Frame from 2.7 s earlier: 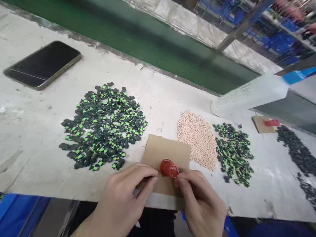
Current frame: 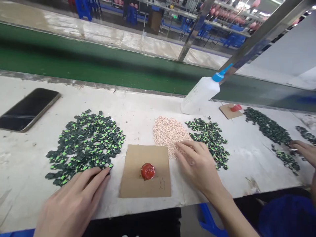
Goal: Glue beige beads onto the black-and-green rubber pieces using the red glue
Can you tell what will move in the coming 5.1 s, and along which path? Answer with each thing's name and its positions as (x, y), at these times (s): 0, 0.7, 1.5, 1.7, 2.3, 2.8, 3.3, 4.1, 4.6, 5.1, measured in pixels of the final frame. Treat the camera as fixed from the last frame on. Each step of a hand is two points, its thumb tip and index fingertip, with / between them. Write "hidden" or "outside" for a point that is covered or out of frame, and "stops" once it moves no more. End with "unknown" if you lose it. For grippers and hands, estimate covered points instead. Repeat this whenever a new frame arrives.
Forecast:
black-and-green rubber piece: hidden (114, 175) hidden hidden (132, 180) (129, 180) (154, 195) (153, 204) (180, 184) (195, 173)
beige bead: hidden (181, 148) (164, 194) (161, 196) (155, 177) (153, 180) (165, 193) (157, 203) hidden hidden
right hand: (179, 151)/(174, 146) (183, 150)/(179, 149) (161, 195)/(160, 196) (161, 196)/(160, 203) (159, 177)/(155, 181) (156, 180)/(151, 183) (165, 191)/(164, 195) (156, 202)/(153, 210) unknown

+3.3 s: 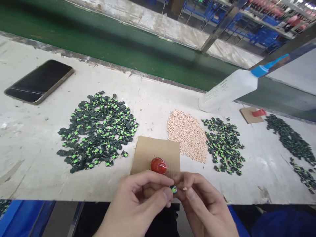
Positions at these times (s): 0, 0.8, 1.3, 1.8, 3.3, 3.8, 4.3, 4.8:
black-and-green rubber piece: (174, 190) (173, 199) (197, 182) (211, 172) (217, 168) stops
beige bead: (185, 189) (176, 199) hidden hidden hidden hidden hidden hidden
black-and-green rubber piece: (124, 154) (124, 154) (124, 154) hidden hidden hidden (152, 186) (149, 174)
beige bead: hidden hidden hidden hidden hidden (186, 199) (177, 182) (167, 172)
left hand: (177, 190)/(176, 188) (184, 199)/(175, 201) unknown
right hand: (184, 187)/(183, 191) (173, 196)/(173, 205) unknown

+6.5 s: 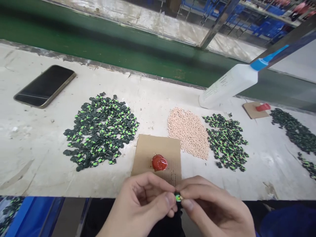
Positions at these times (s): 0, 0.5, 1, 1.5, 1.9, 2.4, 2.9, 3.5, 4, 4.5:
black-and-green rubber piece: (178, 197) (204, 176) (216, 165) hidden hidden hidden hidden hidden hidden hidden
black-and-green rubber piece: hidden hidden hidden hidden hidden (131, 145) (183, 184) (167, 189) (154, 177) (144, 168)
beige bead: hidden hidden hidden hidden hidden hidden (204, 185) (183, 189) (175, 194) (170, 170)

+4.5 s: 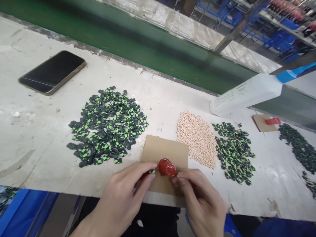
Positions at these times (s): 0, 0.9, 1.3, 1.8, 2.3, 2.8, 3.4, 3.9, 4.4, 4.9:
black-and-green rubber piece: (153, 171) (183, 192) (187, 200) (184, 201) (215, 175) hidden hidden hidden hidden hidden
beige bead: (178, 176) (198, 194) (192, 200) (187, 201) hidden hidden hidden hidden hidden hidden
beige bead: hidden hidden hidden hidden hidden hidden hidden hidden (204, 197) (194, 200)
left hand: (149, 173)/(160, 170) (188, 195)/(182, 190) (197, 203)/(184, 197) (199, 204)/(182, 201) (147, 134)/(151, 128) (140, 120)/(140, 124) (160, 146)/(156, 145) (195, 187)/(218, 197) (182, 189)/(201, 201) (175, 197)/(194, 206)
right hand: (180, 177)/(176, 183) (197, 193)/(198, 196) (187, 198)/(192, 203) (185, 201)/(185, 212) (222, 181)/(219, 179) (214, 150)/(208, 144) (214, 145)/(210, 145) (221, 199)/(217, 183) (209, 199)/(201, 194) (195, 196)/(192, 200)

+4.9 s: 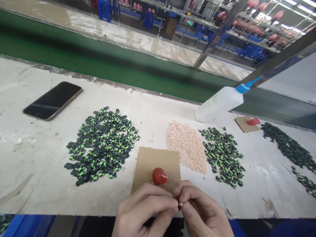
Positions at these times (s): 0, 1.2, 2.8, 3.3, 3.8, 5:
black-and-green rubber piece: hidden (162, 196) (174, 212) (191, 211) (203, 210) hidden
beige bead: (181, 205) (179, 193) (178, 212) hidden hidden hidden
left hand: (165, 205)/(179, 210) (161, 199)/(165, 192) (178, 212)/(170, 210) unknown
right hand: (181, 200)/(179, 205) (178, 191)/(176, 199) unknown

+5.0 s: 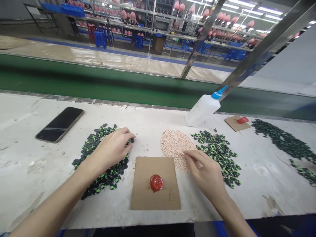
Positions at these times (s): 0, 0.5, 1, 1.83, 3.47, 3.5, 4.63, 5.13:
black-and-green rubber piece: hidden hidden hidden hidden (165, 208) (166, 209) hidden (213, 173)
beige bead: hidden (194, 170) (185, 180) (171, 198) (169, 208) (169, 208) hidden hidden
black-and-green rubber piece: (132, 140) (132, 136) (132, 133) stops
left hand: (129, 142)/(133, 141) (133, 138)/(138, 142) (175, 194)/(189, 200) unknown
right hand: (187, 155)/(180, 156) (194, 167)/(191, 169) (181, 193)/(186, 193) (170, 198)/(169, 206) (169, 206)/(168, 210) (169, 207)/(167, 211) unknown

